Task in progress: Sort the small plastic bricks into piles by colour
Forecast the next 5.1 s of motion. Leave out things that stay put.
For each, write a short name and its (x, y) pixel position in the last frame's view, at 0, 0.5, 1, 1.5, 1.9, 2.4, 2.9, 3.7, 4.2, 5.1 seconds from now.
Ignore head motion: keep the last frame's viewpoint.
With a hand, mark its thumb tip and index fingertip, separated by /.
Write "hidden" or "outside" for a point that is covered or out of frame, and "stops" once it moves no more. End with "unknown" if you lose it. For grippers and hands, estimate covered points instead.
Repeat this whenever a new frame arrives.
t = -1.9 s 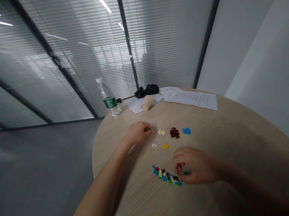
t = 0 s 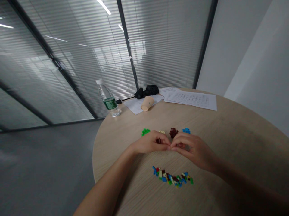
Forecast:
tiny cream brick: (171, 148) (157, 137) (151, 133) (157, 132) hidden hidden hidden hidden hidden hidden
small brown brick: hidden hidden hidden (163, 171) (163, 171) (163, 171) (162, 170) (181, 131) (177, 134) hidden
left hand: (171, 150)/(170, 151) (155, 138)/(156, 140) (149, 133)/(150, 134) (154, 133)/(155, 133) (159, 132)/(159, 133) (160, 132)/(160, 133) (162, 138)/(162, 139) (161, 138)/(162, 140) (163, 141)/(164, 143) (165, 144)/(167, 146)
right hand: (171, 148)/(172, 150) (177, 140)/(175, 142) (178, 138)/(176, 140) (181, 135)/(179, 137) (179, 136)/(177, 138) (180, 137)/(177, 139) (166, 170)/(162, 173) (183, 132)/(182, 134) (178, 133)/(178, 136) (178, 134)/(178, 137)

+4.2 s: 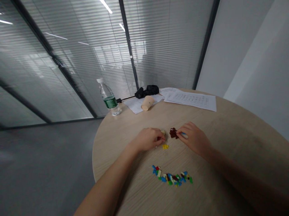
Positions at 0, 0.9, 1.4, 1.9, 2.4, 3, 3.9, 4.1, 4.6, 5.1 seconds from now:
tiny cream brick: (159, 167) (159, 167) (159, 167) (159, 167) (159, 167) (160, 168) (162, 162) (163, 144) (159, 133) hidden
left hand: (163, 141)/(164, 143) (165, 143)/(167, 145) (161, 168)/(166, 170) (158, 161)/(161, 163) (156, 167)/(161, 167) (158, 167)/(162, 170) (160, 161)/(163, 165) (160, 143)/(163, 146) (157, 132)/(159, 133) (156, 132)/(158, 133)
right hand: (178, 133)/(178, 136) (178, 134)/(178, 137) (179, 135)/(178, 137) (179, 135)/(178, 137) (176, 137)/(177, 138) (176, 139)/(176, 141) (176, 139)/(176, 141) (177, 138)/(176, 140) (175, 143)/(174, 146) (175, 144)/(174, 148)

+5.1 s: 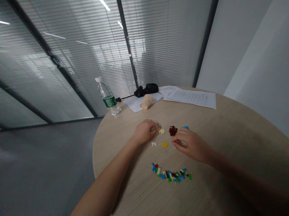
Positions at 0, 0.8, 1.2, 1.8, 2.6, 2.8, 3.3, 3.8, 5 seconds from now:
long cream brick: (159, 171) (159, 171) (165, 158) (172, 141) (159, 132) (159, 132) hidden hidden hidden
left hand: (156, 130)/(157, 131) (155, 129)/(156, 131) (156, 130)/(157, 131) (165, 134)/(165, 137) (157, 132)/(158, 133) (156, 133)/(158, 133) (159, 134)/(158, 132) (160, 133)/(160, 133) (159, 132)/(160, 129)
right hand: (175, 142)/(174, 145) (166, 165)/(163, 170) (168, 166)/(165, 171) (174, 142)/(173, 143) (177, 136)/(173, 135) (177, 137)/(173, 137) (171, 152)/(170, 155) (167, 171)/(163, 173) (167, 170)/(166, 173)

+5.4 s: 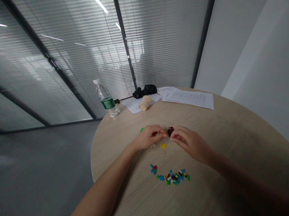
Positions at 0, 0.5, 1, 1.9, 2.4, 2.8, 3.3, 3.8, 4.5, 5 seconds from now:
small red brick: (155, 167) (155, 167) (155, 167) (155, 167) (155, 167) (155, 167) (155, 167) (155, 167) (155, 167) (163, 166)
small cream brick: (172, 139) (169, 137) (160, 132) hidden hidden hidden hidden hidden hidden hidden
tiny blue brick: (171, 171) (171, 171) (171, 171) (171, 171) (170, 169) (186, 127) (187, 129) hidden hidden hidden
left hand: (166, 136)/(167, 138) (171, 138)/(169, 142) (160, 133)/(160, 135) (157, 132)/(157, 132) (157, 133)/(158, 133) (157, 131)/(157, 132) (157, 132)/(158, 133) stops
right hand: (172, 140)/(171, 142) (173, 137)/(171, 139) (175, 133)/(171, 134) (172, 168)/(170, 171) (172, 165)/(170, 169) (189, 128)/(187, 130) (190, 130)/(188, 131) (190, 130)/(189, 130) (163, 169)/(155, 169) (164, 166)/(162, 169)

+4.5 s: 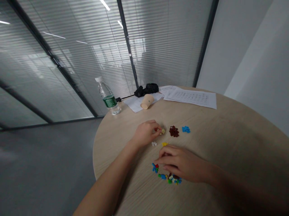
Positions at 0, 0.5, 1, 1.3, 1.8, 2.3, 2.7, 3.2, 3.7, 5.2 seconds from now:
small red brick: (157, 166) (164, 164) (172, 138) (172, 139) (177, 142) hidden hidden hidden hidden (177, 144)
left hand: (159, 131)/(160, 132) (160, 131)/(161, 133) (171, 140)/(169, 142) (172, 141)/(170, 144) (164, 141)/(166, 143) (157, 161)/(163, 164) (149, 165)/(156, 169) (153, 160)/(157, 163) (171, 140)/(171, 142) (176, 170)/(177, 170)
right hand: (164, 167)/(156, 167) (165, 165)/(163, 168) (174, 140)/(174, 141) (173, 140)/(172, 141) (179, 142)/(179, 144) (174, 153)/(173, 155) (173, 154)/(173, 157) (174, 149)/(173, 152) (172, 143)/(173, 140) (189, 126)/(187, 127)

